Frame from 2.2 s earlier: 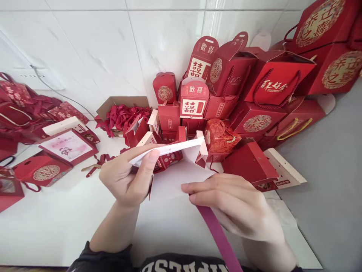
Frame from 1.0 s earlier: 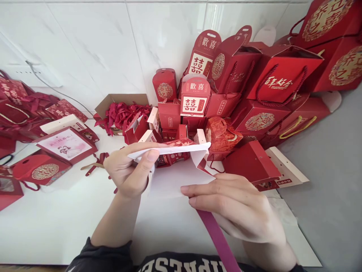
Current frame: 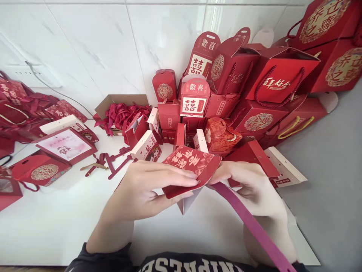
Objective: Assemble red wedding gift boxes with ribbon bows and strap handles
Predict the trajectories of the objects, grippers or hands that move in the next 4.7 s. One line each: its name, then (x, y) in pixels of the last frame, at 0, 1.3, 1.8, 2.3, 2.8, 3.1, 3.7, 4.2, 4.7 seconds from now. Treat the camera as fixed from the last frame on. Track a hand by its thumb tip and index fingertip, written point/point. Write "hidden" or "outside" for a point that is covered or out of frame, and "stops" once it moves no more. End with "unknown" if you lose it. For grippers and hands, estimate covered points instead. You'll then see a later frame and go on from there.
red floral gift box with gold characters: (189, 175) (187, 176) (183, 177) (183, 172) (182, 177) (192, 180) (195, 185) (199, 188) (189, 188)
magenta strap handle: (253, 225) (200, 194) (202, 186) (202, 192) (203, 196) (177, 196) (174, 213) (165, 207) (157, 187)
left hand: (186, 189)/(197, 184) (188, 164)/(187, 157) (185, 161)/(185, 163) (187, 156)/(188, 158) (187, 162)/(189, 164) (190, 169)/(190, 167) (195, 181)/(194, 181) (193, 177)/(189, 172) (193, 165)/(186, 163)
right hand: (215, 190)/(209, 190) (204, 165)/(200, 165) (202, 160)/(197, 161) (201, 162)/(198, 163) (198, 164)/(199, 160) (194, 166)/(195, 168) (194, 178)/(195, 180) (196, 171)/(196, 174) (202, 162)/(201, 163)

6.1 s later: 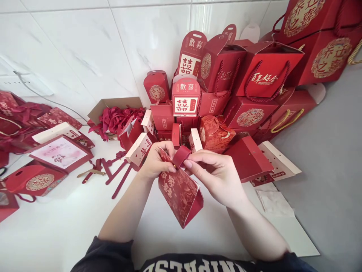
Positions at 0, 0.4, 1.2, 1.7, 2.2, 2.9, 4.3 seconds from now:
red floral gift box with gold characters: (180, 192) (183, 185) (184, 186) (185, 184) (182, 193) (194, 178) (189, 181)
magenta strap handle: (182, 156) (189, 165) (202, 171) (203, 174) (204, 180) (194, 155) (188, 149)
left hand: (177, 174)/(170, 161) (182, 179)/(171, 166) (188, 188)/(188, 178) (188, 186)/(191, 178) (189, 187)/(179, 176) (190, 161)/(193, 156) (184, 162)/(188, 164)
right hand: (185, 163)/(180, 166) (190, 168)/(180, 166) (195, 176)/(186, 169) (197, 174)/(186, 170) (199, 178)/(189, 179) (202, 159)/(202, 162) (193, 162)/(189, 156)

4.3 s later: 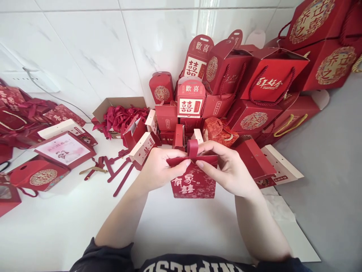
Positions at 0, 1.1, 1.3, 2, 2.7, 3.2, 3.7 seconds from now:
red floral gift box with gold characters: (193, 180) (192, 175) (189, 172) (192, 182) (184, 179) (187, 184) hidden
magenta strap handle: (193, 149) (194, 146) (194, 146) (189, 157) (188, 154) (189, 163) hidden
left hand: (188, 161)/(193, 164) (189, 159)/(189, 164) (189, 159)/(189, 162) (189, 167)/(189, 171) (192, 165)/(189, 166) (192, 177)/(183, 174) unknown
right hand: (198, 162)/(194, 155) (198, 160)/(196, 153) (198, 160)/(197, 153) (197, 166)/(197, 162) (195, 161)/(195, 159) (201, 166)/(187, 167) (207, 185)/(188, 167)

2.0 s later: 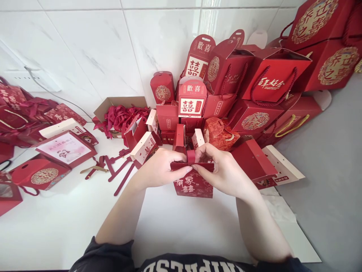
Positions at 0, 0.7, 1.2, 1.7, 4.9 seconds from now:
red floral gift box with gold characters: (193, 181) (186, 178) (188, 184) hidden (26, 205)
red gift box with gold emblem and cord handle: (41, 174) (41, 174) (41, 174) (41, 174) (65, 184)
left hand: (190, 167)/(190, 170) (193, 164)/(190, 166) (193, 177)/(183, 174) unknown
right hand: (198, 166)/(198, 161) (196, 161)/(196, 159) (202, 166)/(188, 167) (208, 185)/(189, 167) (226, 168)/(218, 158)

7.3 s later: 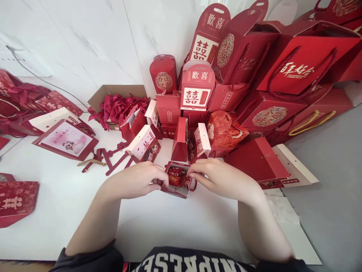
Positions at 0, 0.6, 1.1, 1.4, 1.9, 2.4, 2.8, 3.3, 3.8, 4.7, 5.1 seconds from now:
red gift box with gold emblem and cord handle: (177, 181) (177, 181) (178, 187) (180, 204) (190, 209) (181, 195) (175, 187) (173, 184) (175, 183) (174, 184) (177, 187)
left hand: (162, 185)/(168, 192) (161, 184)/(168, 192) (160, 189)/(159, 203) (159, 201)/(166, 212) (188, 200)/(183, 185) (175, 173)/(163, 185) (172, 164)/(165, 175) (168, 180)/(167, 173) (160, 176)/(171, 173) (162, 172)/(176, 169) (167, 173)/(181, 167)
right hand: (194, 173)/(192, 182) (193, 172)/(183, 167) (189, 175)/(194, 185) (192, 178)/(205, 192) (186, 195)/(191, 205) (187, 194)/(179, 199) (192, 184)/(178, 181) (175, 184)/(178, 179) (203, 176)/(200, 185) (182, 181)/(170, 174) (182, 176)/(176, 175)

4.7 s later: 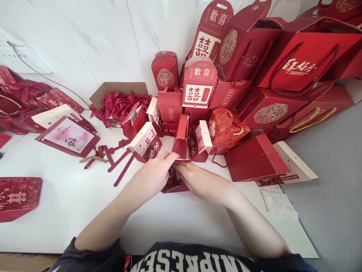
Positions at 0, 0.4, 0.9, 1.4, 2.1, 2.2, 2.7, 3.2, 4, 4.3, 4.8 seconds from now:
red and white wrapped candy packet: hidden hidden (189, 163) (182, 152) (190, 165) (190, 165) (186, 154) (195, 169) (181, 155) (183, 157) (190, 168)
left hand: (164, 168)/(178, 165) (169, 169)/(182, 163) (168, 159)/(177, 154) (175, 155)/(176, 163) (173, 164)/(177, 169) (174, 165)/(177, 169) (170, 155)/(174, 162) (181, 167)/(178, 172) (169, 147)/(186, 145) (174, 150)/(187, 150) (191, 181)/(187, 167)
right hand: (183, 176)/(172, 170) (183, 172)/(177, 172) (200, 169)/(194, 154) (202, 161)/(204, 139) (209, 163)/(207, 180) (210, 163)/(208, 180) (203, 149)/(214, 169) (209, 169)/(207, 185) (196, 150)/(200, 159) (200, 149)/(205, 164) (203, 151)/(196, 151)

